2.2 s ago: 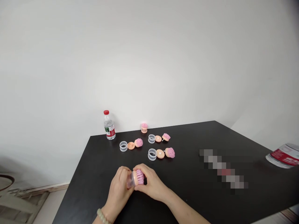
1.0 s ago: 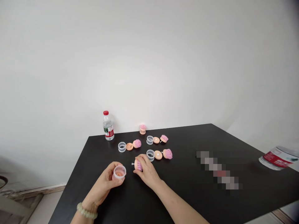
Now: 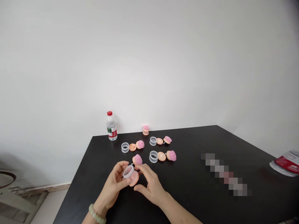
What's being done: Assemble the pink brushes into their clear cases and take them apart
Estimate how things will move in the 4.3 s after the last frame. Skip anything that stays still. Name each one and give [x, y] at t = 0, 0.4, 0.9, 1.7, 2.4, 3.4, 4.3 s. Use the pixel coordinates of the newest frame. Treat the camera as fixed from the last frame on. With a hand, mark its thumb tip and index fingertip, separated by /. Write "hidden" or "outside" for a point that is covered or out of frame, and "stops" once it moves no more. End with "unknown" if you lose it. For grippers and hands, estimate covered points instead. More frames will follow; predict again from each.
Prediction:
clear plastic case: [129, 174] [131, 176] [128, 175] [124, 175] [120, 163] [123, 162] [123, 161]
peach round cap: [134, 179] [137, 178] [133, 176] [135, 178] [141, 165] [139, 162] [141, 161]
left hand: [131, 178]/[129, 164] [136, 180]/[133, 171] [133, 172]/[131, 173] [124, 165]/[123, 178] [123, 163]/[119, 157] [124, 166]/[123, 156] [118, 172]/[119, 155]
right hand: [134, 188]/[134, 166] [130, 188]/[133, 170] [129, 195]/[133, 165] [137, 183]/[135, 170] [142, 169]/[140, 161] [136, 169]/[134, 151] [148, 133]/[149, 128]

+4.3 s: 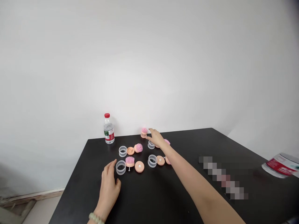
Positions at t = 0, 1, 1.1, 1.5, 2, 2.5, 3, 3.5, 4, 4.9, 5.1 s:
pink brush head: [144, 131] [137, 167] [136, 175] [140, 183] [140, 185] [141, 183] [152, 191] [157, 187] [183, 182] [180, 175] [180, 175]
clear plastic case: [144, 134] [131, 175] [129, 182] [131, 187] [132, 189] [133, 188] [132, 204] [124, 203] [132, 208] [141, 200] [140, 204]
peach round cap: [144, 136] [127, 178] [125, 186] [126, 191] [127, 192] [128, 192] [124, 208] [123, 201] [132, 208] [148, 201] [147, 207]
left hand: [116, 179]/[117, 160] [132, 184]/[125, 170] [133, 186]/[128, 175] [134, 191]/[132, 186] [134, 192]/[132, 186] [135, 193]/[133, 187] [130, 205]/[131, 203] outside/[129, 193] outside/[137, 203] [148, 212]/[145, 195] [148, 210]/[143, 199]
right hand: [146, 136]/[148, 131] [134, 172]/[135, 159] [134, 183]/[134, 167] [134, 196]/[135, 181] [136, 200]/[134, 177] [136, 201]/[135, 176] [148, 213]/[143, 184] [156, 200]/[151, 182] [183, 188]/[177, 172] [144, 218]/[141, 193] [143, 220]/[142, 197]

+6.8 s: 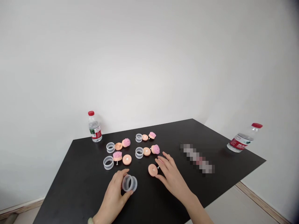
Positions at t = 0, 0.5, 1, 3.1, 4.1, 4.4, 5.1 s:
clear plastic case: [129, 183] [144, 172] stops
clear plastic case: [139, 138] [139, 138] [139, 138] hidden [121, 181] [120, 184] [123, 184]
peach round cap: [145, 138] [145, 138] [145, 138] [139, 136] [128, 178] [127, 182] [129, 180]
left hand: [128, 189]/[131, 173] [142, 179]/[145, 172] [133, 182]/[132, 169] unknown
right hand: [158, 173]/[154, 161] [172, 180]/[168, 175] [175, 172]/[172, 166] [136, 140]/[135, 135] [128, 193]/[121, 169] [127, 192]/[120, 175] [128, 193]/[125, 175]

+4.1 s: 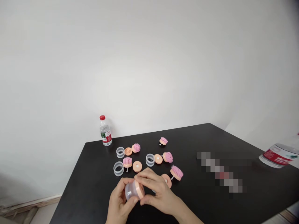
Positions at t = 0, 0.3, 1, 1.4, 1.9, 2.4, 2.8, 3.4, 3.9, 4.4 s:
clear plastic case: [131, 190] [130, 193] [133, 193] [134, 193] [130, 191] [129, 187] [128, 183] [127, 186] stops
peach round cap: [139, 189] [138, 193] [140, 192] [141, 188] [136, 189] [127, 186] [120, 183] [122, 186] [120, 188] [120, 189]
pink brush head: [164, 141] [164, 141] [164, 141] [164, 141] [164, 141] [162, 141] [152, 154] [137, 185] stops
left hand: [138, 196]/[135, 185] [136, 192]/[136, 189] [137, 201]/[138, 187] [143, 206]/[139, 187] [140, 192]/[136, 179] unknown
right hand: [140, 208]/[132, 179] [139, 206]/[131, 186] [140, 208]/[136, 185] [137, 198]/[137, 183] [156, 152]/[156, 143] [159, 139]/[160, 136] [152, 157]/[150, 145] [138, 191]/[136, 175] stops

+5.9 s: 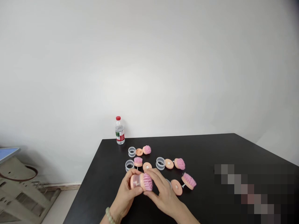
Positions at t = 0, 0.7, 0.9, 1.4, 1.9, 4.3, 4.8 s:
clear plastic case: [137, 182] [137, 181] [137, 181] [137, 181] [138, 181] [172, 136] [172, 136]
peach round cap: [132, 182] [132, 181] [133, 182] [132, 182] [133, 182] [172, 138] [172, 138]
pink brush head: [146, 182] [146, 181] [146, 181] [146, 181] [147, 182] [173, 133] [173, 133]
pink brush head: [147, 150] [147, 150] [147, 150] [147, 150] [147, 150] [146, 149] [155, 156]
left hand: [143, 189]/[140, 175] [143, 188]/[140, 174] [143, 188]/[140, 174] [144, 188]/[140, 174] [144, 190]/[140, 173] [136, 172]/[131, 165] [130, 160]/[127, 155]
right hand: [145, 191]/[144, 171] [145, 191]/[146, 167] [144, 191]/[146, 166] [144, 193]/[146, 165] [146, 191]/[144, 170] [141, 150]/[141, 145] [153, 160]/[150, 150]

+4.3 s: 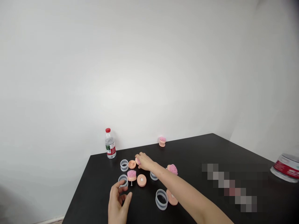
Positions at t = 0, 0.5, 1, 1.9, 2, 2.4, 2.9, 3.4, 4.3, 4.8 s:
pink brush head: [139, 161] [148, 167] [152, 179] [139, 191] [140, 192] [143, 194] [141, 198] [144, 195] stops
clear plastic case: [124, 165] [124, 165] [125, 165] [128, 192] [130, 193] [132, 195] [130, 199] [134, 196] stops
left hand: [130, 190]/[124, 182] [123, 177]/[120, 171] [127, 160]/[125, 156] [135, 199]/[132, 181] [137, 201]/[133, 182] [136, 201]/[135, 188] [133, 194]/[135, 194] [138, 201]/[137, 190] [130, 198]/[131, 178] [127, 193]/[131, 180]
right hand: [134, 162]/[134, 157] [147, 172]/[143, 161] [151, 185]/[148, 171] [136, 201]/[136, 183] [137, 203]/[137, 183] [139, 204]/[139, 186] [142, 208]/[138, 190] [140, 203]/[140, 182] [142, 199]/[142, 184] [142, 198]/[142, 183]

